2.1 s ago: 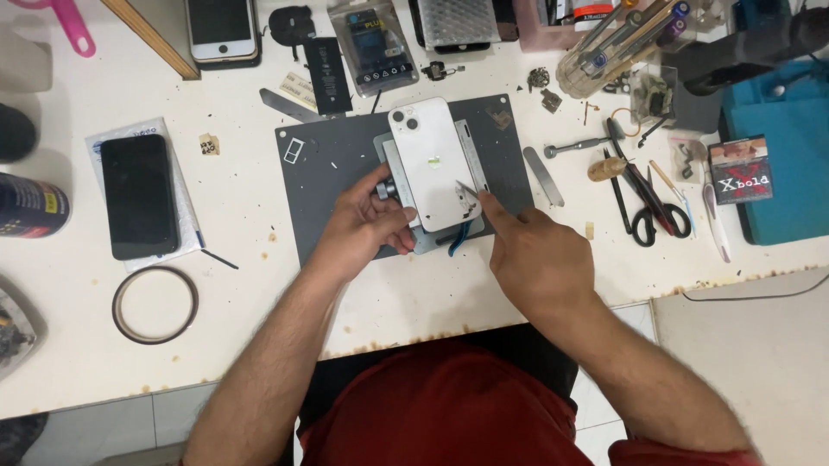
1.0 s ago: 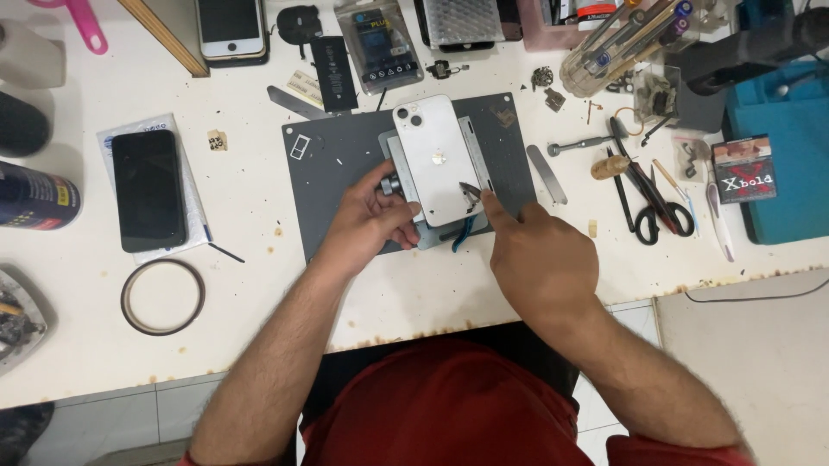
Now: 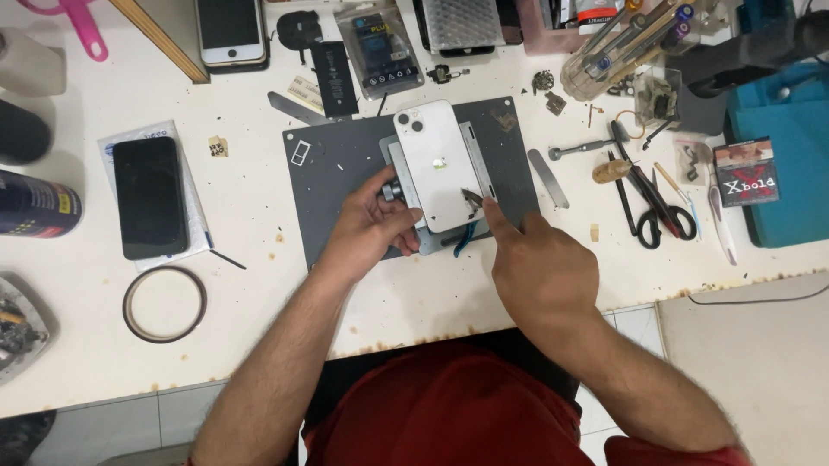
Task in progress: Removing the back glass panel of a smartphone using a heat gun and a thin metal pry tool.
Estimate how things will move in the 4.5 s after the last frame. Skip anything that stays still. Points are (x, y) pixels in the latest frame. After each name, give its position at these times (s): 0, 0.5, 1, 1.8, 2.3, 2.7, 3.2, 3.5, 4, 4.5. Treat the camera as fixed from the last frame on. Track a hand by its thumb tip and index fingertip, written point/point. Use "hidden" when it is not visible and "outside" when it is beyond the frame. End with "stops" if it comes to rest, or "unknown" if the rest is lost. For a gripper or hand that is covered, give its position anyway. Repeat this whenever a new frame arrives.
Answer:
thin metal pry tool: (477, 198) (480, 201) (477, 200) (481, 198) (480, 197) (496, 205) (487, 197) (492, 196) (493, 195) (484, 192)
right hand: (516, 234)/(500, 216) (520, 235)/(503, 216) (518, 230)/(503, 213) (525, 224)/(506, 207) (524, 226)/(503, 207) (530, 226)/(507, 210) (528, 217)/(505, 206) (530, 213)/(507, 203) (530, 215)/(509, 207) (522, 210)/(502, 201)

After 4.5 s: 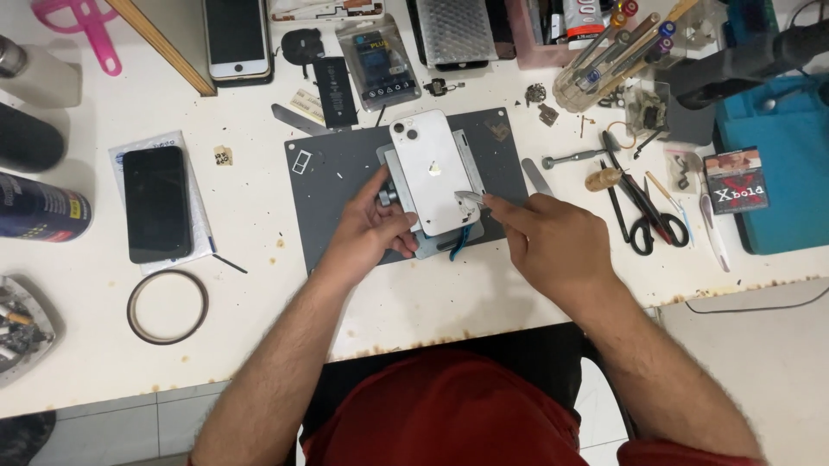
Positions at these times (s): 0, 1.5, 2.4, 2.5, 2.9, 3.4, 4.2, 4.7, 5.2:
thin metal pry tool: (477, 198) (495, 203) (478, 204) (477, 216) (436, 207) (434, 202) (462, 205) (435, 204) (431, 201)
left hand: (412, 218)/(390, 169) (417, 127)/(416, 146) (434, 230)/(452, 236) (426, 227)/(443, 232) (425, 219)/(442, 229) (418, 229)/(436, 229) (431, 219)/(440, 225) stops
right hand: (513, 215)/(495, 207) (457, 222)/(457, 223) (495, 221)/(491, 202) (484, 231)/(482, 209) (470, 231)/(456, 213) (472, 225)/(459, 210) (483, 224)/(474, 202) (468, 224)/(460, 210) (468, 237)/(455, 212)

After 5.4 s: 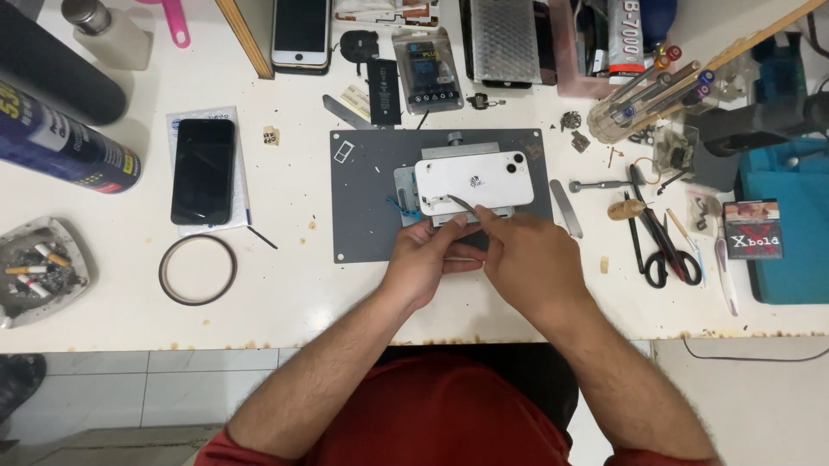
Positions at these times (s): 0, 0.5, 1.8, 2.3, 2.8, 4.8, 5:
thin metal pry tool: (465, 205) (468, 205) (460, 203) (466, 202) (466, 203) hidden (729, 180)
black heat gun with hose: hidden hidden hidden hidden hidden (768, 164) (637, 151)
left hand: (466, 216)/(474, 224) (449, 215)/(466, 228) (452, 216)/(469, 226) (451, 213)/(470, 222) (454, 214)/(469, 224) (327, 190)/(324, 183) (327, 194)/(324, 188)
right hand: (500, 233)/(485, 219) (506, 231)/(489, 215) (492, 245)/(483, 218) (499, 233)/(485, 213) (502, 235)/(487, 213) outside (667, 138)/(695, 113)

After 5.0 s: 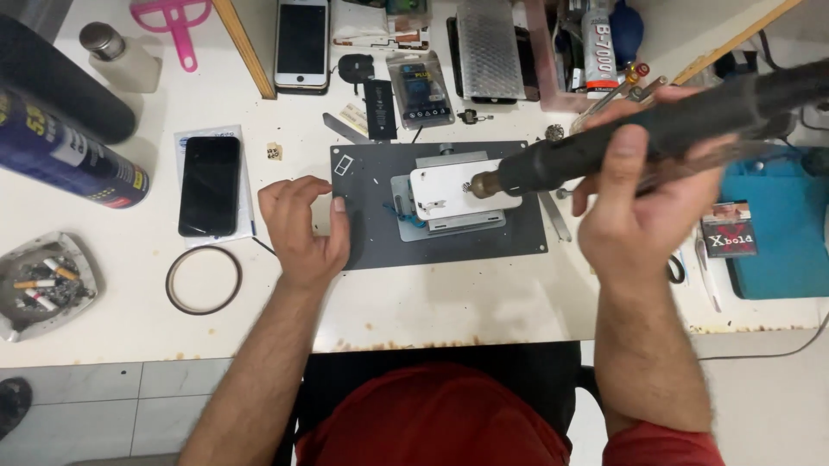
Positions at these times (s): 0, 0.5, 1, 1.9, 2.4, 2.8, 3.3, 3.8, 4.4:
thin metal pry tool: (686, 166) (536, 134) (516, 131) (510, 121) (509, 119) (510, 116) (512, 117) (510, 108) (516, 112)
black heat gun with hose: (609, 145) (505, 131) (496, 127) (489, 124) (491, 123) (497, 116) (500, 115) stops
left hand: (333, 199)/(330, 194) (345, 200)/(342, 196) (346, 198)/(343, 196) (347, 195)/(344, 195) (349, 196)/(345, 195) (349, 195)/(346, 194) stops
right hand: (633, 133)/(654, 111) (495, 120)/(521, 85) (481, 117)/(511, 77) (476, 111)/(507, 72) (474, 111)/(506, 77) (478, 112)/(508, 80) (478, 116)/(507, 88) (482, 111)/(511, 82) (492, 107)/(519, 77)

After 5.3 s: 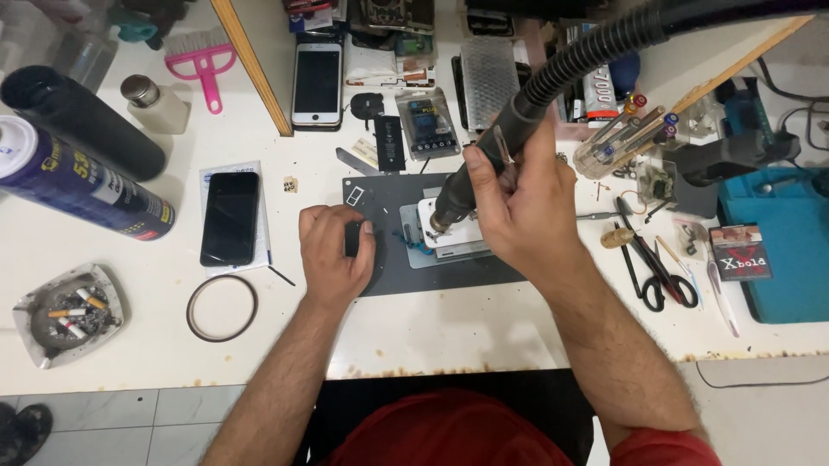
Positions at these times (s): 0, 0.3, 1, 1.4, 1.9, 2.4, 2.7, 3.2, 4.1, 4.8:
thin metal pry tool: (504, 155) (501, 154) (506, 153) (512, 145) (512, 147) (515, 145) (514, 137) (513, 136) (516, 140) (503, 151)
right hand: (482, 148)/(505, 116) (479, 144)/(503, 115) (478, 139)/(503, 117) (482, 135)/(504, 121) (486, 135)/(510, 117) (490, 138)/(514, 124) (488, 131)/(510, 117) (486, 129)/(510, 111) (492, 136)/(517, 121) (481, 140)/(506, 123)

